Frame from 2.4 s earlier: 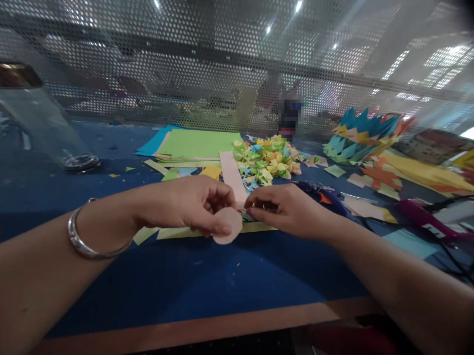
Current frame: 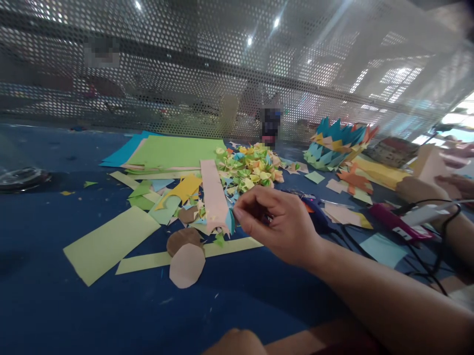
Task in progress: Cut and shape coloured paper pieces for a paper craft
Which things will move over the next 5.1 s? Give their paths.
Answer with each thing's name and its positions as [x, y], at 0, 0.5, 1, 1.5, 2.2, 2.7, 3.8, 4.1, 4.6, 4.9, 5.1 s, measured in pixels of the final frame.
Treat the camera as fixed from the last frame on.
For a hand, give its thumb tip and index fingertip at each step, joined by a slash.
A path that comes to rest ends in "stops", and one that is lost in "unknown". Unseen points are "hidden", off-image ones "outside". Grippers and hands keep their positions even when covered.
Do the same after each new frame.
small blue paper flower: [230, 222] [230, 223] [228, 223] [229, 223] [226, 213] [224, 211] [228, 218] [228, 224] [230, 222] [226, 224] [226, 227]
right hand: [237, 213]/[240, 220] [237, 215]/[239, 222] [236, 217]/[237, 223] [235, 215]/[237, 221] [230, 218]/[235, 217] [232, 216]/[233, 217] [237, 221]/[235, 221] [238, 227]/[231, 226] [238, 225]/[234, 227] [236, 229]/[232, 232] [236, 230]/[230, 232]

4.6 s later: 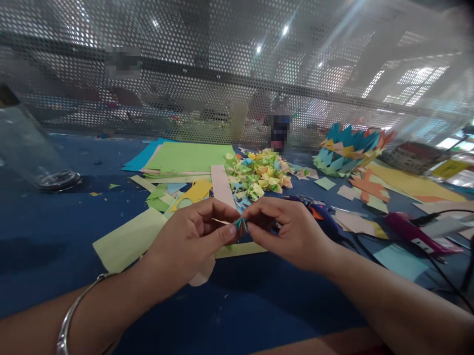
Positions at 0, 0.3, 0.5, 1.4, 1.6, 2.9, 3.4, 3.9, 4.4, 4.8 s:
small blue paper flower: [241, 225] [237, 226] [237, 229] [235, 244] [235, 239] [234, 243] [236, 240] [232, 248] [230, 251] [228, 257]
left hand: [245, 225]/[240, 217] [243, 222]/[238, 224] [237, 223]/[237, 223] [235, 231]/[235, 233] [232, 233]/[233, 227] [235, 243]/[231, 234] [236, 239]/[231, 231] [232, 243]/[233, 233] [237, 241]/[233, 234] [242, 242]/[236, 233]
right hand: [249, 227]/[244, 230] [247, 231]/[243, 234] [247, 232]/[241, 234] [246, 248]/[232, 235] [247, 243]/[233, 232] [244, 247]/[237, 243] [246, 244]/[238, 240] [243, 250]/[236, 248] [241, 253]/[233, 249] [243, 260]/[232, 255]

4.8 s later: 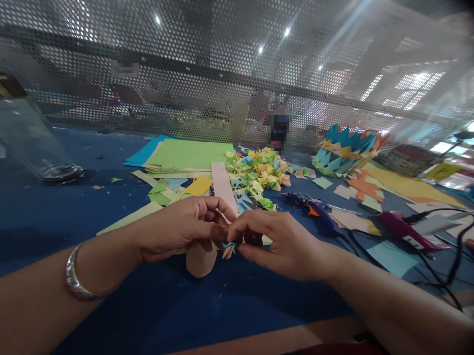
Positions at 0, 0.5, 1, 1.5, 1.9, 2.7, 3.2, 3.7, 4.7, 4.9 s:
small blue paper flower: [228, 247] [232, 241] [243, 210] [243, 210] [243, 209] [243, 210] [242, 214] [244, 213] [241, 225] [241, 225]
left hand: [242, 231]/[236, 224] [240, 215]/[234, 207] [232, 213]/[230, 215] [230, 214]/[235, 215] [231, 215]/[237, 218] [230, 214]/[235, 216] [241, 216]/[240, 214] [240, 215]/[240, 213] [236, 220]/[237, 225] [237, 222]/[237, 226]
right hand: [242, 250]/[232, 244] [242, 245]/[233, 238] [246, 218]/[245, 213] [246, 218]/[246, 211] [246, 218]/[246, 212] [244, 217]/[245, 211] [244, 221]/[245, 217] [243, 221]/[246, 217] [242, 229]/[243, 228] [241, 230]/[243, 228]

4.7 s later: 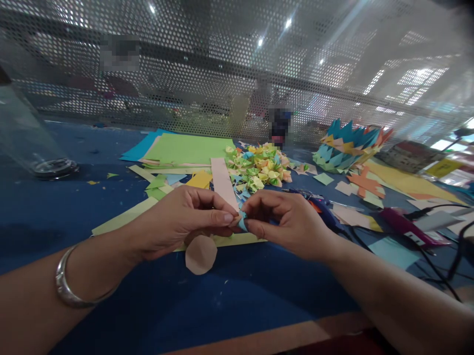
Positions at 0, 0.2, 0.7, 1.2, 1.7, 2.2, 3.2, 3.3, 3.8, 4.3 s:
left hand: [237, 216]/[238, 221] [238, 217]/[238, 222] [232, 223]/[230, 225] [228, 221]/[231, 222] [229, 220]/[231, 224] stops

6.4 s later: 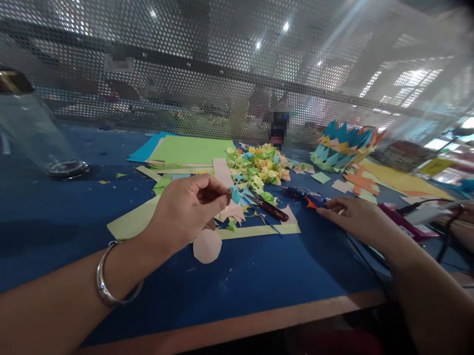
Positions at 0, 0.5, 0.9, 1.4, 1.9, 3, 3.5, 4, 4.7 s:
small blue paper flower: [236, 195] [233, 192] [241, 200] [241, 207] [244, 211] [243, 212] [245, 216] [230, 190] [223, 184]
dark blue hot glue gun: [317, 202] [339, 187] [336, 186] [326, 224] [324, 228] [320, 234] [326, 224] [324, 191] [313, 199]
left hand: [230, 198]/[229, 199] [230, 197]/[226, 195] [238, 208]/[236, 209] [231, 212]/[233, 216] [229, 215]/[235, 221] [228, 216]/[234, 221] [229, 218]/[234, 222] [226, 198]/[226, 193] [218, 191]/[219, 186]
right hand: [319, 209]/[327, 212] [346, 192]/[343, 202] [332, 204]/[323, 212] [302, 241]/[305, 252] [298, 251]/[284, 224] [296, 254]/[289, 225] [300, 239]/[303, 248] [317, 193]/[315, 206] [242, 206]/[238, 205]

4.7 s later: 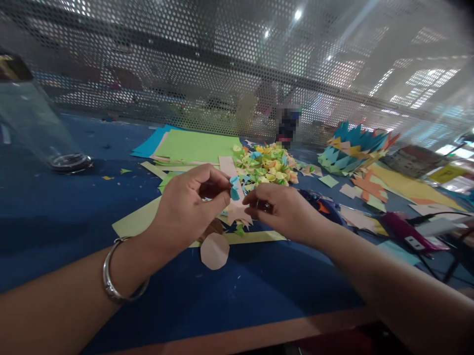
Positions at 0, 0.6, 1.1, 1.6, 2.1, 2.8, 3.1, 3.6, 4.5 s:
small blue paper flower: [235, 188] [231, 186] [235, 193] [239, 196] [239, 198] [239, 193] [241, 192] [240, 195] [237, 196]
left hand: [229, 195]/[230, 191] [225, 193]/[227, 190] [228, 199]/[230, 198] [234, 201]/[234, 204] [232, 201]/[233, 206] [228, 198]/[236, 203] [226, 199]/[239, 205] [228, 203]/[236, 207] [230, 200]/[234, 202]
right hand: [251, 211]/[246, 208] [240, 207]/[239, 210] [256, 194]/[252, 196] [253, 197]/[250, 198] [250, 199]/[247, 199] [249, 194]/[245, 191] [250, 193]/[245, 192] [247, 198]/[248, 197] [249, 195]/[248, 192]

